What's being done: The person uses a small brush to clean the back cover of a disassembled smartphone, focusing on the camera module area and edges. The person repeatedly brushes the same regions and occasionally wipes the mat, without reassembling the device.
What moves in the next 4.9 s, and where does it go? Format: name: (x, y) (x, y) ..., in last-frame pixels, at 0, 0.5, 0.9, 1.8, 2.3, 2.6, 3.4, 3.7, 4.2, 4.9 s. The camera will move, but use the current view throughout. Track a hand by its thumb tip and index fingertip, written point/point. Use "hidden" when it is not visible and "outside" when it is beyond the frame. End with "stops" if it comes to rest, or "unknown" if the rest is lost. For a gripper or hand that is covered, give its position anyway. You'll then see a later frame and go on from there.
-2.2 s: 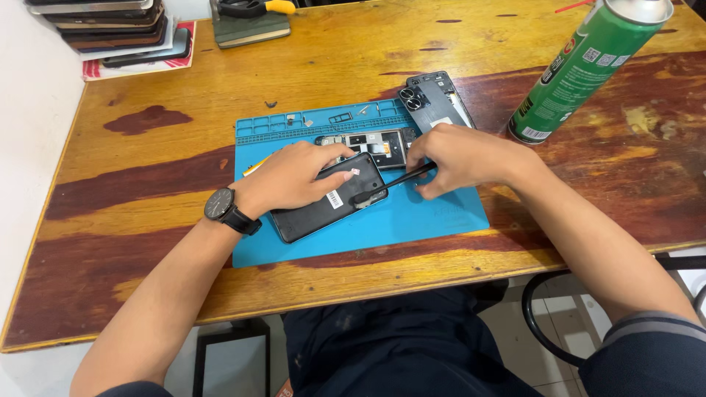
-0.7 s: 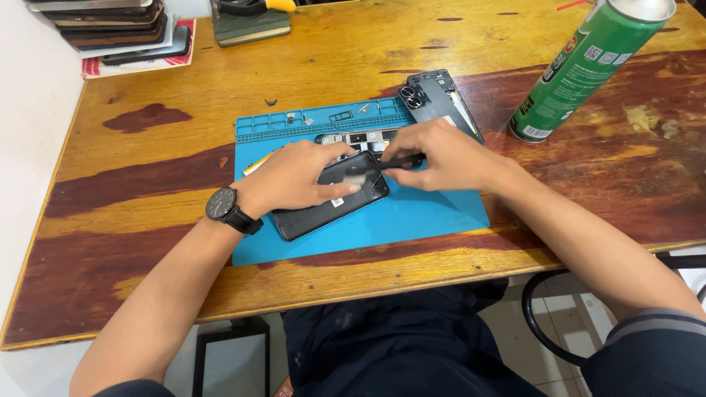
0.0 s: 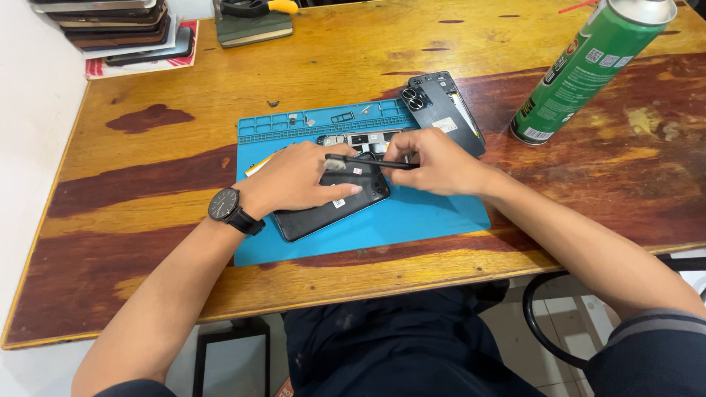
black phone back cover with barcode sticker: (331, 197) (329, 198) (330, 197) (330, 197) (331, 198) (331, 198) (336, 193) (378, 197) (379, 204) (382, 205)
black toothbrush: (373, 162) (368, 180) (371, 193) (364, 194) (365, 182) (366, 176) (382, 144) (370, 144) (362, 137) (356, 140)
left hand: (353, 193)/(352, 160) (356, 193)/(353, 160) (355, 192)/(353, 160) (355, 183)/(351, 159) (356, 184)/(349, 157) (354, 188)/(350, 159) (347, 155)/(348, 145) (371, 187)/(367, 129) (375, 190)/(361, 149) (379, 192)/(359, 151)
right hand: (387, 177)/(388, 171) (387, 186)/(379, 174) (393, 191)/(378, 180) (387, 191)/(371, 181) (390, 184)/(374, 171) (393, 176)/(376, 167) (380, 160)/(375, 151) (376, 164)/(375, 160) (373, 161)/(376, 162) (368, 162)/(376, 162)

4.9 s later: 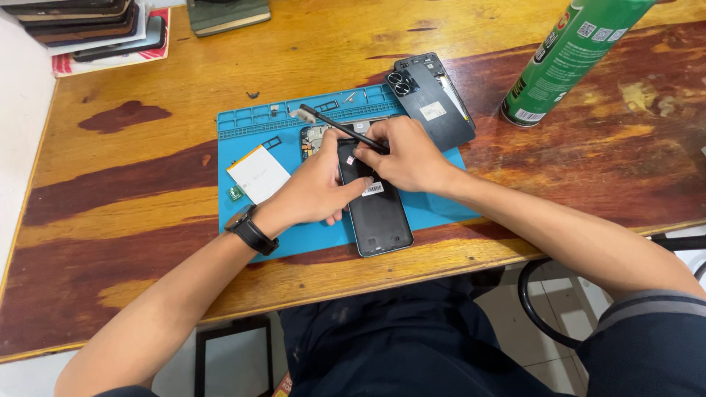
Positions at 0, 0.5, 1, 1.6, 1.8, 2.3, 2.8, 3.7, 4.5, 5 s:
black toothbrush: (344, 129) (343, 124) (343, 127) (362, 103) (352, 116) (350, 143) (353, 158) (352, 161) stops
right hand: (358, 152)/(366, 152) (357, 151)/(364, 154) (357, 155)/(364, 157) (365, 138)/(369, 137) (360, 145)/(370, 142) (367, 155)/(364, 140) (381, 162)/(366, 151) (368, 175)/(362, 163) (368, 177)/(362, 165) (375, 173)/(365, 160)

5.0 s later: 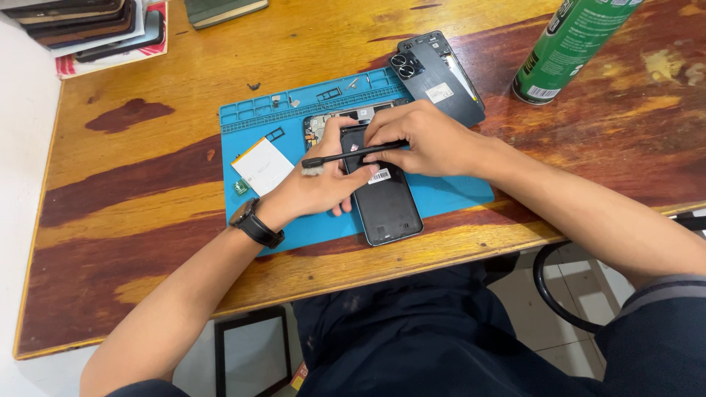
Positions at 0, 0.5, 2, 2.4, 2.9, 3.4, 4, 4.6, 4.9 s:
left hand: (374, 170)/(351, 123) (375, 171)/(354, 123) (372, 168)/(358, 129) (374, 171)/(363, 138) (374, 173)/(362, 135) (374, 173)/(360, 133) stops

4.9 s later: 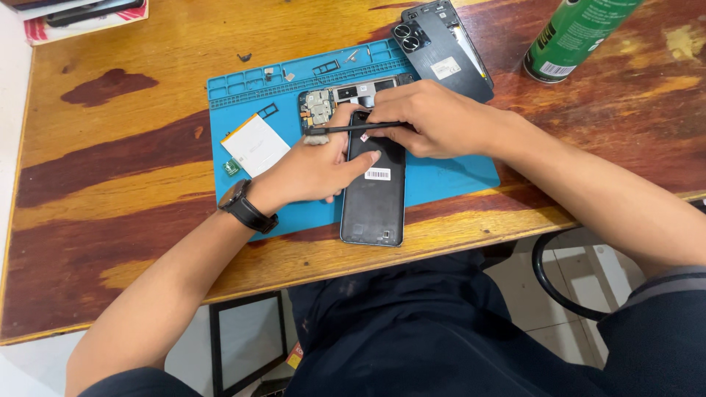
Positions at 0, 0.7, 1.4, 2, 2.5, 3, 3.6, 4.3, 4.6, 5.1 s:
black phone back cover with barcode sticker: (375, 179) (375, 178) (375, 178) (375, 178) (374, 177) (375, 177) (373, 177) (374, 177) (373, 172) (372, 153)
black toothbrush: (359, 128) (357, 118) (355, 122) (353, 124) (352, 123) (352, 121) (350, 125) (370, 87) (379, 85) (385, 61)
left hand: (375, 155)/(362, 105) (375, 154)/(358, 105) (374, 155)/(358, 109) (374, 156)/(359, 111) (374, 155)/(359, 111) (374, 154)/(360, 108) (373, 154)/(361, 111) (364, 148)/(364, 108) (359, 133)/(369, 102) (348, 121)/(359, 83)
right hand: (386, 136)/(370, 128) (375, 132)/(370, 121) (376, 135)/(368, 126) (376, 137)/(366, 127) (377, 135)/(366, 127) (374, 134)/(366, 125) (380, 136)/(367, 127) (391, 98)/(389, 85) (392, 97)/(396, 88) (377, 107)/(377, 104)

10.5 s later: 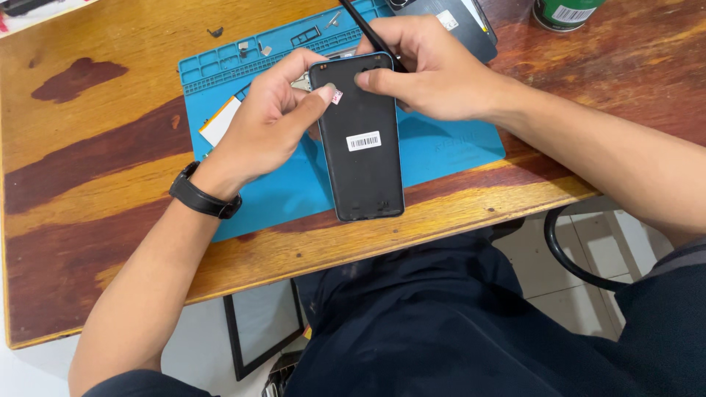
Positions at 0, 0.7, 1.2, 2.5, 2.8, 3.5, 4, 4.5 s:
black phone back cover with barcode sticker: (360, 139) (384, 121) (381, 120) (380, 128) (379, 133) (375, 136) stops
black toothbrush: (363, 25) (357, 15) (361, 13) (363, 17) (360, 15) (364, 5) (362, 3) (356, 16)
left hand: (332, 93)/(344, 74) (345, 105)/(353, 38) (341, 110)/(350, 40) (341, 103)/(351, 51) (342, 107)/(352, 53) (328, 108)/(345, 56) (331, 114)/(344, 60) (329, 101)/(338, 51)
right hand: (361, 81)/(355, 74) (356, 89)/(357, 60) (369, 80)/(349, 57) (365, 83)/(365, 75) (364, 88)/(364, 78) (368, 85)/(374, 76) (366, 89)/(370, 81) (367, 78)/(354, 70)

